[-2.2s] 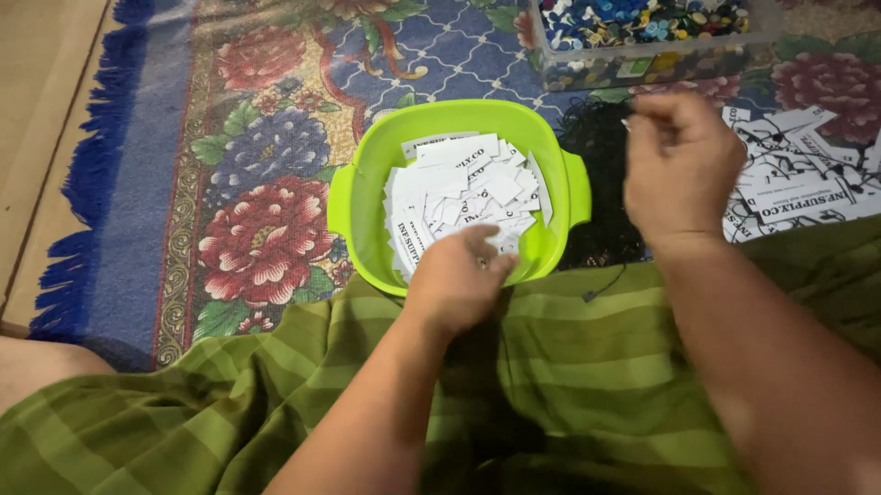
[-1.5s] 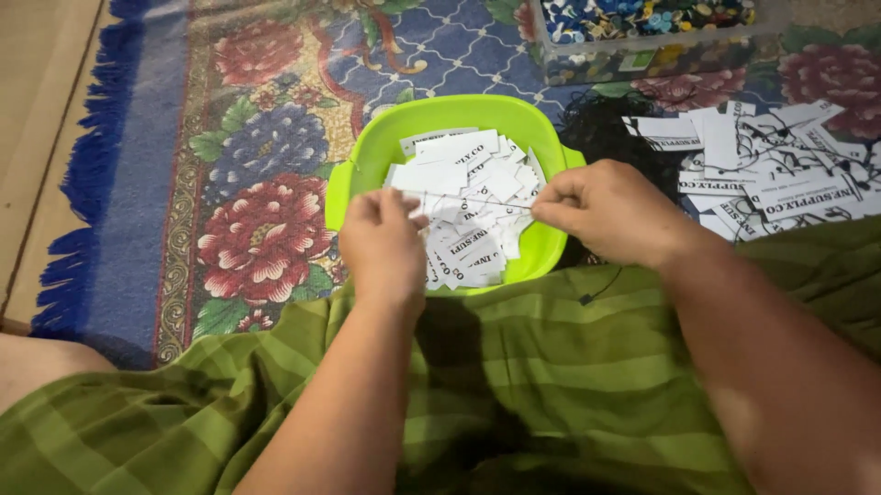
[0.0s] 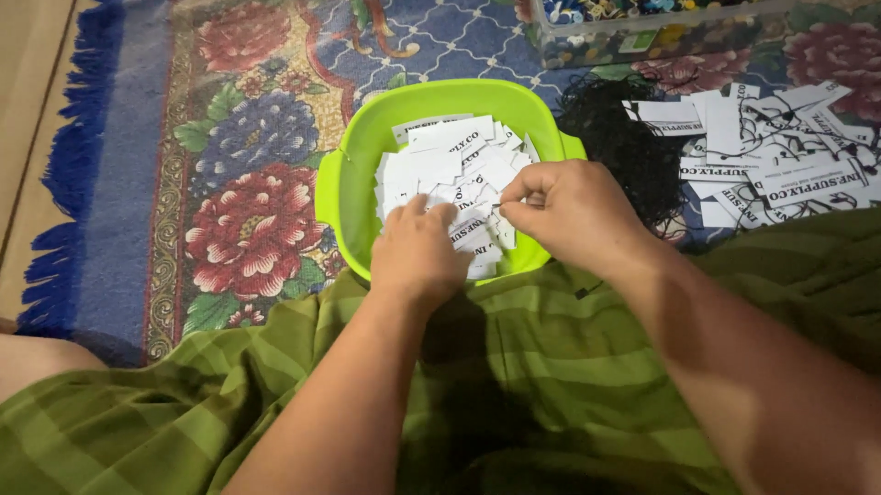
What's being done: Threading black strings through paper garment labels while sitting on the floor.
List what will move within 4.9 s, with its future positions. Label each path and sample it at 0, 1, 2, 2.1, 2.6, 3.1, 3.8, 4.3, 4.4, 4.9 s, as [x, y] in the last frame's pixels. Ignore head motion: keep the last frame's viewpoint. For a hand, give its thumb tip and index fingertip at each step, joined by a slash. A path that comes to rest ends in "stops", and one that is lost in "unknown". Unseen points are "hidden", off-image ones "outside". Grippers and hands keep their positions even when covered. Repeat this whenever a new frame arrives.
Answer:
white paper garment label: hidden hidden [458, 198] [445, 173] [453, 208] hidden hidden hidden hidden [512, 182]
black string with fastener: [497, 206] [499, 214] [495, 200] [486, 191] [482, 207] [485, 219] [489, 218] [491, 229] [492, 230] [510, 198]
white paper garment label: hidden [436, 178] [466, 190] stops
left hand: [463, 256]/[450, 216] [418, 233]/[429, 225] [437, 207]/[429, 200] [436, 197]/[413, 201] [442, 203]/[420, 187] [490, 250]/[463, 229] [482, 248]/[454, 253] [475, 249]/[456, 259] [470, 245]/[454, 259] [485, 231]/[482, 233]
right hand: [517, 214]/[508, 209] [516, 221]/[509, 219] [512, 208]/[505, 211] [506, 200]/[497, 204] [499, 217]/[495, 218] [500, 225]/[497, 225] [504, 223]/[499, 222] [506, 234]/[504, 236] [508, 235]/[503, 237] [520, 203]/[513, 196]

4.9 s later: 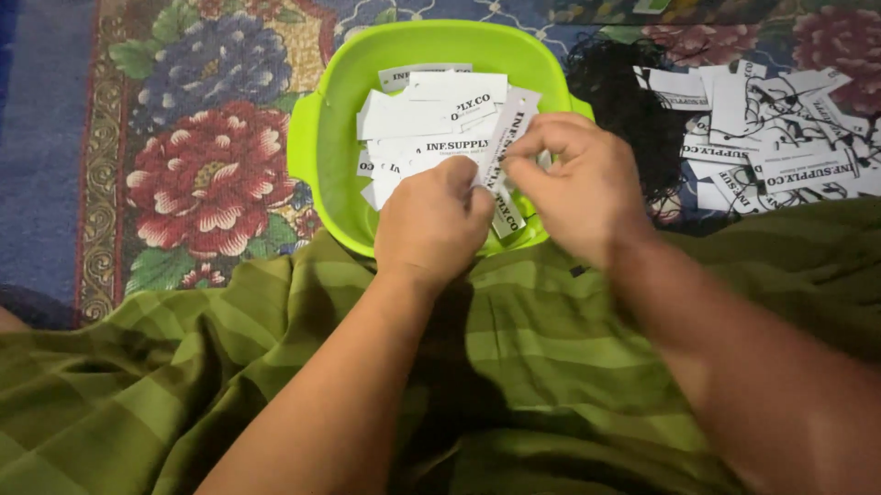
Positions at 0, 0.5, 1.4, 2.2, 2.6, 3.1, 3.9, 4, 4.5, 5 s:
white paper garment label: [505, 144] [469, 201] [498, 169] [474, 200] [445, 198] [437, 174] [452, 199] [450, 201] [451, 204] [451, 195]
black string with fastener: [502, 162] [478, 209] [492, 152] [478, 140] [467, 132] [450, 134] [476, 140] stops
left hand: [475, 196]/[468, 200] [473, 171]/[474, 168] [463, 174]/[487, 148] [456, 173]/[475, 152] [433, 153]/[432, 144] [436, 135]/[431, 112] [466, 129]/[469, 147] [463, 128]/[467, 147] [446, 128]/[465, 145] [462, 115]/[455, 105]
right hand: [513, 168]/[506, 160] [495, 214]/[491, 217] [504, 148]/[496, 151] [489, 152]/[482, 149] [512, 148]/[510, 153] [480, 167]/[459, 153] [483, 157]/[481, 149] [476, 157]/[477, 149] [489, 152]/[471, 139] [482, 155]/[472, 140]

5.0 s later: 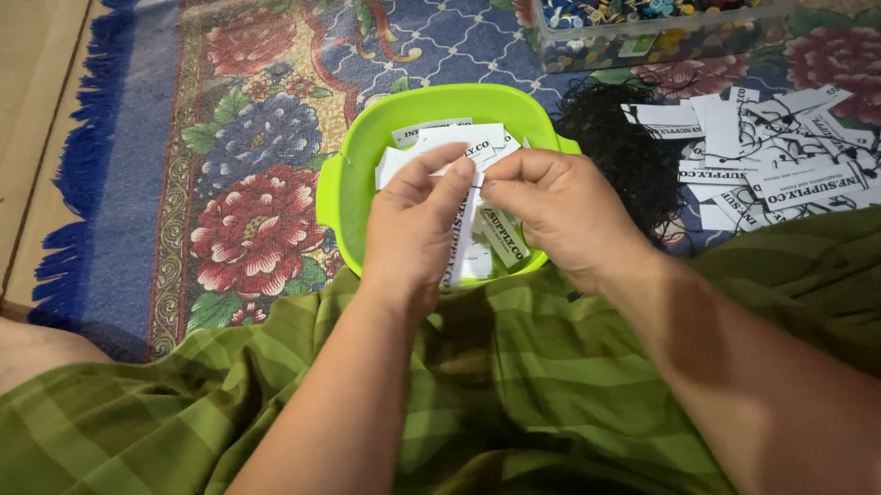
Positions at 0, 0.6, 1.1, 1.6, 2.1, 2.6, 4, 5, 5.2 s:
white paper garment label: [461, 234] [478, 213] [476, 220] [475, 227] [463, 221] [469, 235] [470, 231] stops
left hand: [465, 163]/[462, 152] [465, 168]/[483, 177] [497, 175]/[471, 162] [467, 167]/[470, 153] [448, 167]/[460, 153] [477, 185]/[469, 161] [453, 170]/[472, 168] [444, 164]/[459, 161] [441, 158]/[447, 150]
right hand: [487, 196]/[477, 184] [490, 191]/[490, 195] [487, 193]/[485, 195] [480, 191]/[479, 192] [478, 193]/[480, 194] [479, 201]/[484, 202] [479, 198]/[478, 198] [491, 186]/[486, 182] [484, 187]/[477, 181]

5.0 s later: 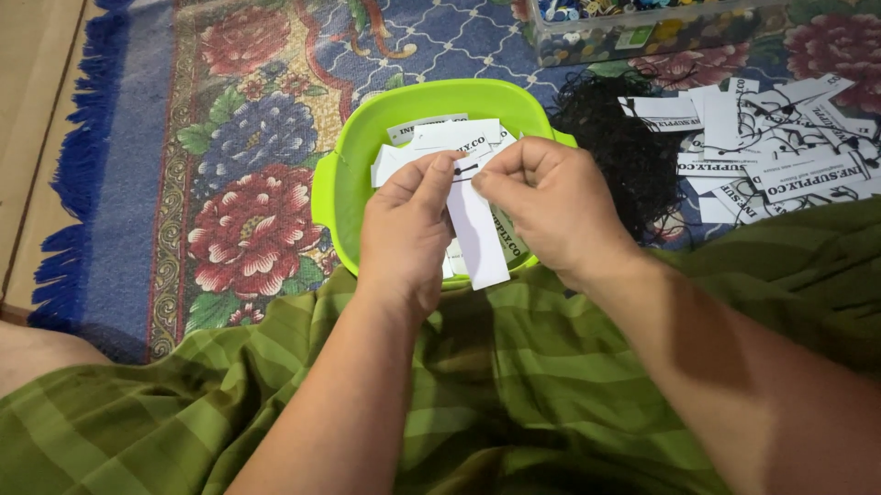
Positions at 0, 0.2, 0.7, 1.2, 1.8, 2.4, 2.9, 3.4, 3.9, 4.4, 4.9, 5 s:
white paper garment label: [476, 231] [472, 232] [462, 242] [466, 240] [462, 243] [629, 106] [636, 116] [776, 84] [809, 81] stops
black string with fastener: [465, 170] [462, 170] [468, 180] [476, 179] [473, 197] [674, 104] [684, 115] [814, 97] [850, 81] stops
left hand: [439, 164]/[454, 162] [436, 158]/[442, 150] [458, 171]/[478, 183] [451, 179]/[464, 178] [463, 198]/[473, 172] [470, 236]/[453, 225] [474, 244]/[455, 227] [468, 262]/[446, 219] [436, 272]/[441, 249] [465, 242]/[446, 206] [514, 236]/[514, 216] [520, 224]/[525, 228]
right hand: [486, 186]/[480, 182] [478, 187]/[472, 181] [483, 195]/[474, 195] [485, 188]/[481, 184] [496, 200]/[500, 201] [684, 122]/[681, 127] [691, 137]/[686, 130] [684, 143]/[680, 127] [628, 167]/[629, 152] [536, 201]/[515, 184] [474, 211]/[467, 155] [467, 215]/[477, 133]

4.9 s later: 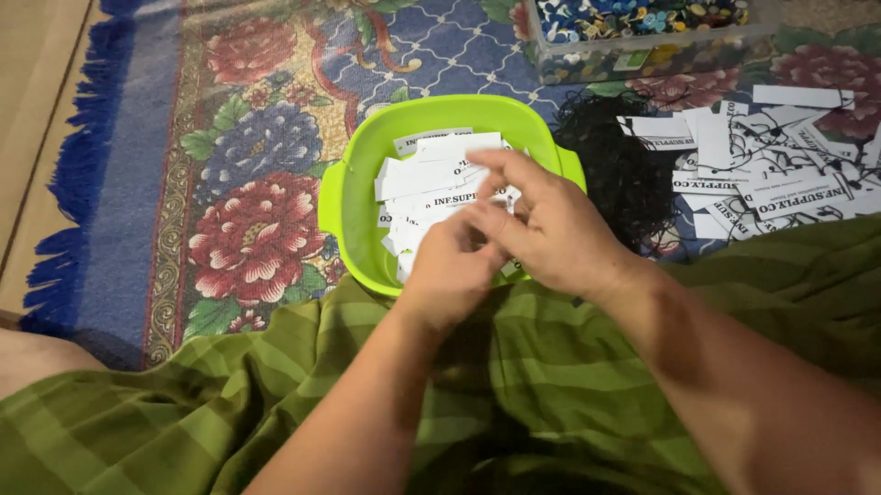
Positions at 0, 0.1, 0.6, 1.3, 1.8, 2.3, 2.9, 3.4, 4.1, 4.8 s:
white paper garment label: hidden hidden hidden hidden [450, 240] [457, 216] [476, 205] [462, 219] [459, 193] [458, 163]
black string with fastener: hidden hidden hidden [484, 216] [475, 203] [492, 201] [483, 208] [478, 203] [487, 198] [486, 214]
left hand: [513, 240]/[512, 220] [519, 228]/[522, 232] [516, 242]/[525, 239] [479, 216]/[464, 203] [435, 268]/[416, 203] [444, 234]/[435, 237] [475, 229]/[476, 193] [453, 192]/[460, 177] [476, 214]/[472, 215] [472, 209]/[478, 204]
right hand: [474, 215]/[468, 159] [467, 219]/[478, 138] [471, 230]/[484, 144] [503, 232]/[492, 226] [491, 209]/[481, 205] [506, 208]/[499, 200] [494, 207]/[488, 209] [491, 210]/[484, 214] [499, 202]/[491, 191] [495, 212]/[504, 220]

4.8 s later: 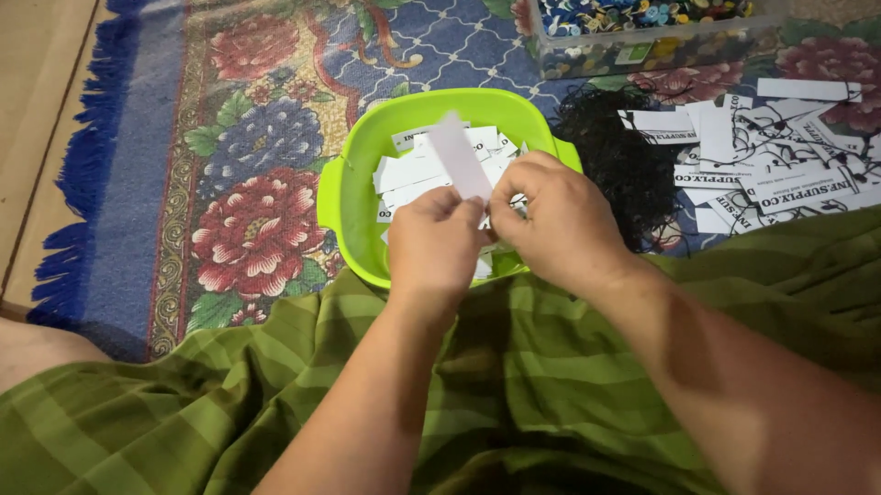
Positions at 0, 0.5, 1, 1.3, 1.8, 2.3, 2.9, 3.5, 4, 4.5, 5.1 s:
white paper garment label: [460, 159] [454, 167] [452, 219] [469, 245] [450, 239] [462, 228] [464, 238] [510, 233] [520, 256] [528, 267] [515, 245]
black string with fastener: [487, 210] [476, 211] [473, 204] [469, 201] [466, 209] [473, 202] [470, 193] [510, 202] [526, 200] [536, 192] [524, 190]
left hand: [474, 206]/[480, 201] [458, 216]/[458, 195] [452, 227]/[437, 159] [463, 217]/[477, 198] [445, 208]/[440, 191] [461, 182]/[464, 185] [461, 176]/[480, 187] [500, 195]/[512, 201] [494, 188]/[520, 192] [524, 191]/[534, 194] [515, 195]/[513, 192]
right hand: [497, 209]/[505, 216] [488, 215]/[486, 220] [493, 212]/[482, 214] [477, 210]/[475, 213] [489, 230]/[475, 216] [479, 219]/[469, 208] [486, 204]/[484, 192] [511, 218]/[507, 222] [537, 209]/[534, 212] [532, 207]/[533, 203] [532, 206]/[528, 200]

